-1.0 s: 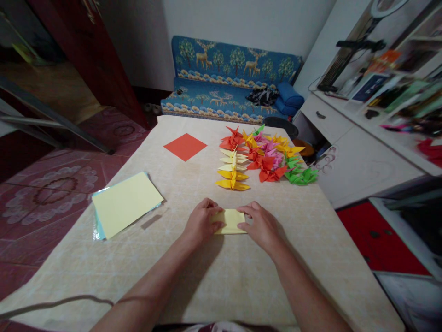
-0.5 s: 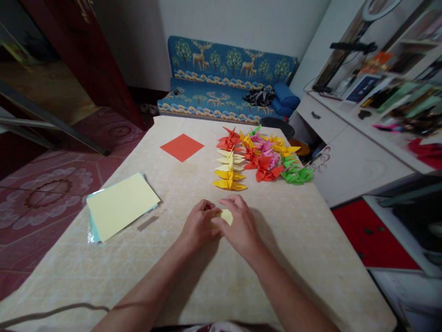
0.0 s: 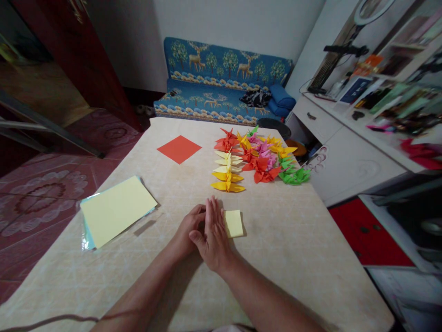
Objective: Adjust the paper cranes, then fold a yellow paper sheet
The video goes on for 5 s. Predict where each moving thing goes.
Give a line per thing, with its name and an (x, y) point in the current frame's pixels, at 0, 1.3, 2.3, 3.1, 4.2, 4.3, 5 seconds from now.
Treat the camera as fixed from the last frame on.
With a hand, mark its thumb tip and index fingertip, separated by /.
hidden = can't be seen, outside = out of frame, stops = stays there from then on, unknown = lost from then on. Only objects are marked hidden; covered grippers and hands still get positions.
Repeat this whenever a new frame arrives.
folded pale yellow paper: (227, 224) (217, 225) (216, 220) (215, 218) (226, 226) stops
left hand: (213, 225)/(221, 218) (192, 233)/(189, 211) (202, 235)/(207, 219) (211, 217)/(215, 214) (222, 231)/(224, 223) (224, 233)/(226, 229) (220, 230)/(226, 226)
right hand: (188, 235)/(209, 201) (234, 230)/(232, 215) (227, 226)/(228, 221) (224, 228)/(220, 223) (233, 237)/(227, 233) (230, 240)/(225, 237) (226, 234)/(224, 232)

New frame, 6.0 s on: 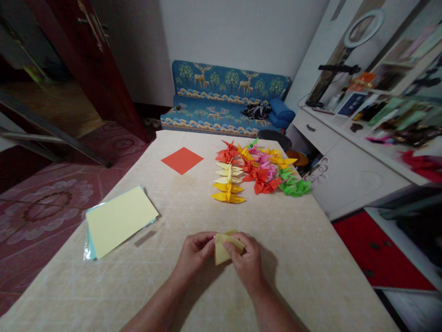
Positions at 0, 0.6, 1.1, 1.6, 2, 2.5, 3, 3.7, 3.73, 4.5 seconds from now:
folded pale yellow paper: (226, 247) (225, 248) (223, 248) (223, 246) (223, 245) (215, 241) (213, 239) (224, 248) (226, 249) (224, 254)
left hand: (220, 240)/(224, 237) (216, 237)/(223, 239) (217, 236)/(222, 237) (217, 236)/(222, 235) (217, 236)/(223, 236) (203, 224)/(207, 224) (213, 248)/(206, 216) (219, 255)/(233, 252) (219, 256)/(233, 255) (218, 243)/(223, 245)
right hand: (227, 242)/(229, 243) (230, 242)/(227, 243) (225, 245)/(221, 247) (223, 241)/(222, 240) (227, 239)/(225, 241) (215, 262)/(211, 263) (221, 252)/(219, 254) (228, 243)/(229, 246) stops

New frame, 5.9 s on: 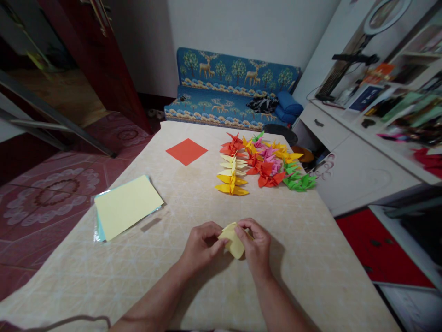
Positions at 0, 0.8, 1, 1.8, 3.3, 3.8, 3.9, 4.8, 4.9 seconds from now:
folded pale yellow paper: (233, 240) (234, 243) (234, 244) (230, 234) (233, 230) (231, 242) (230, 246) (221, 243) (223, 242)
left hand: (227, 239)/(228, 241) (227, 236)/(220, 241) (226, 238)/(222, 226) (218, 227)/(216, 233) (230, 238)/(227, 243) (227, 232)/(226, 232) (227, 232)/(226, 232) (217, 223)/(214, 232) (220, 225)/(216, 230)
right hand: (239, 227)/(238, 229) (238, 228)/(239, 230) (237, 229)/(237, 231) (237, 227)/(242, 215) (243, 223)/(242, 227) (237, 227)/(238, 233) (234, 230)/(236, 236) (232, 228)/(229, 235) (235, 226)/(231, 232)

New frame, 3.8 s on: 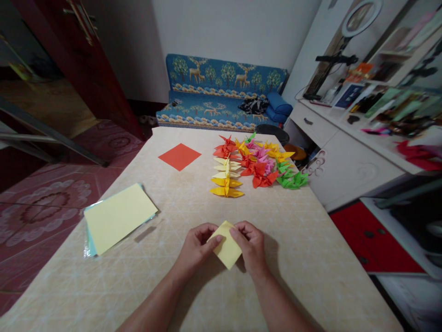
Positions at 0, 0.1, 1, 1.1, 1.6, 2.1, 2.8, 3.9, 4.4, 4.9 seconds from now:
folded pale yellow paper: (227, 245) (226, 250) (217, 248) (219, 247) (210, 237) (219, 228) (225, 224) (216, 226) (217, 242) (219, 223)
left hand: (223, 236)/(222, 236) (222, 235)/(222, 235) (212, 227)/(210, 237) (215, 229)/(212, 235) (205, 222)/(202, 218) (222, 235)/(212, 216) (209, 223)/(210, 219) (216, 228)/(220, 229) (213, 227)/(211, 238) (220, 232)/(216, 248)
right hand: (232, 230)/(234, 236) (229, 233)/(232, 239) (228, 231)/(225, 239) (231, 229)/(227, 235) (218, 243)/(223, 252) (226, 230)/(225, 236) (234, 222)/(230, 228) (232, 224)/(216, 230) (225, 233)/(224, 244) (224, 231)/(223, 229)

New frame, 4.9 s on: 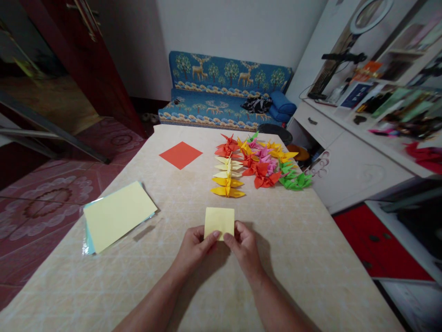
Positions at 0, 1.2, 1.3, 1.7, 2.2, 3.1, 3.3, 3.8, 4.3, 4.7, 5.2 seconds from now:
folded pale yellow paper: (220, 224) (218, 227) (219, 226) (220, 223) (222, 224) (217, 218) (214, 221) (210, 223) (209, 235) (209, 225) (206, 235)
left hand: (221, 233)/(216, 249) (224, 237)/(219, 250) (219, 233)/(215, 250) (215, 228)/(212, 245) (216, 231)/(212, 246) (199, 248)/(209, 235) (206, 238)/(211, 219) (207, 242)/(218, 228) (206, 240)/(200, 252) (182, 229)/(187, 222) (199, 260)/(211, 245)
right hand: (224, 232)/(223, 230) (226, 233)/(227, 247) (228, 231)/(228, 244) (234, 227)/(238, 221) (236, 228)/(238, 225) (225, 224)/(220, 221) (226, 230)/(219, 226) (229, 234)/(216, 230) (233, 228)/(215, 223) (234, 232)/(221, 231) (229, 246)/(215, 247)

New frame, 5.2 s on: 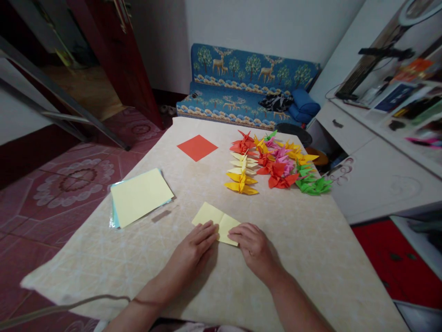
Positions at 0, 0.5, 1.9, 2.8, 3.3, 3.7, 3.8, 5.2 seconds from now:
folded pale yellow paper: (219, 226) (215, 220) (213, 219) (214, 218) (212, 216) (212, 214) (214, 216) (218, 217)
left hand: (211, 247)/(223, 235) (206, 253)/(216, 236) (211, 247)/(219, 234) (217, 235)/(224, 233) (218, 232)/(223, 235) (221, 235)/(227, 233) unknown
right hand: (241, 239)/(227, 238) (232, 218)/(231, 220) (229, 215)/(229, 217) (230, 215)/(229, 216) (229, 216)/(229, 216) (214, 225)/(220, 202) (200, 246)/(220, 206) unknown

